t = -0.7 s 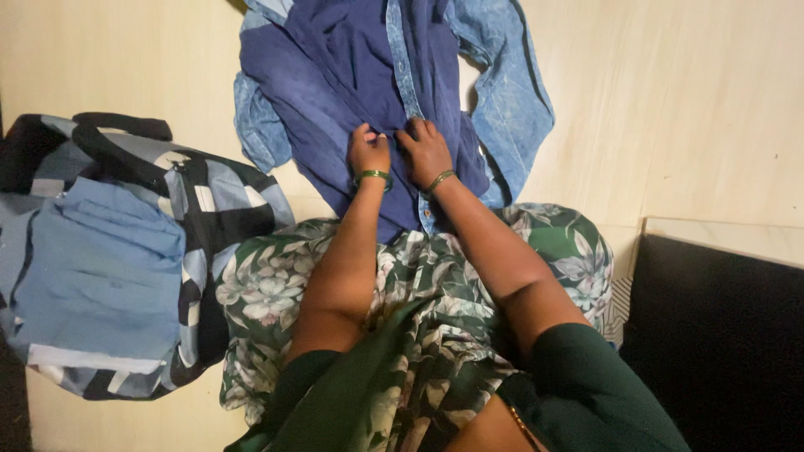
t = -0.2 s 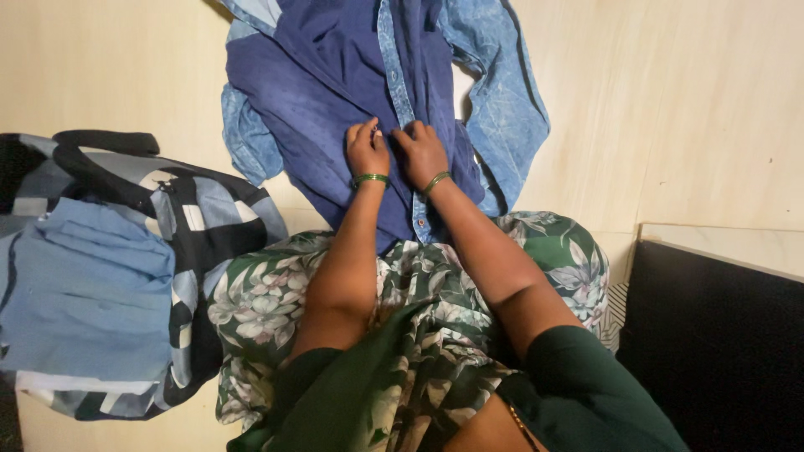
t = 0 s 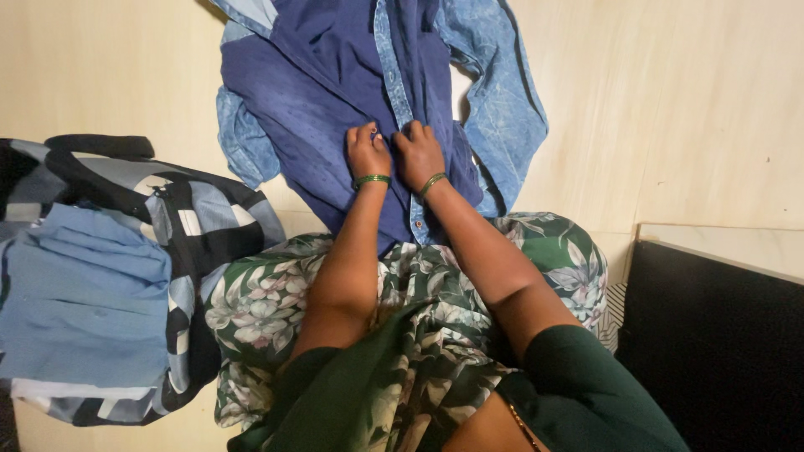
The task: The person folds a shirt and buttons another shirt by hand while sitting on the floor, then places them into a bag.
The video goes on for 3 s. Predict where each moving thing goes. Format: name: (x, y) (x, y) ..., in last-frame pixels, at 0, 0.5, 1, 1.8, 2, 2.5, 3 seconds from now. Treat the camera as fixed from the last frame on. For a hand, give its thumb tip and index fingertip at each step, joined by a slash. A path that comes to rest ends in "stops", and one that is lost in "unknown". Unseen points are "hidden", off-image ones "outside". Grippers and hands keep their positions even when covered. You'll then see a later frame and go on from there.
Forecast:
left hand: (378, 137)/(374, 125) (376, 138)/(373, 126) (376, 140)/(375, 136) (385, 129)/(384, 128) (389, 127)/(388, 124) (391, 128)/(390, 126) (389, 140)/(388, 138)
right hand: (402, 149)/(395, 139) (410, 132)/(414, 129) (420, 128)/(421, 127) (416, 123)/(425, 113) (410, 123)/(419, 108) (404, 124)/(409, 119) (398, 129)/(405, 125)

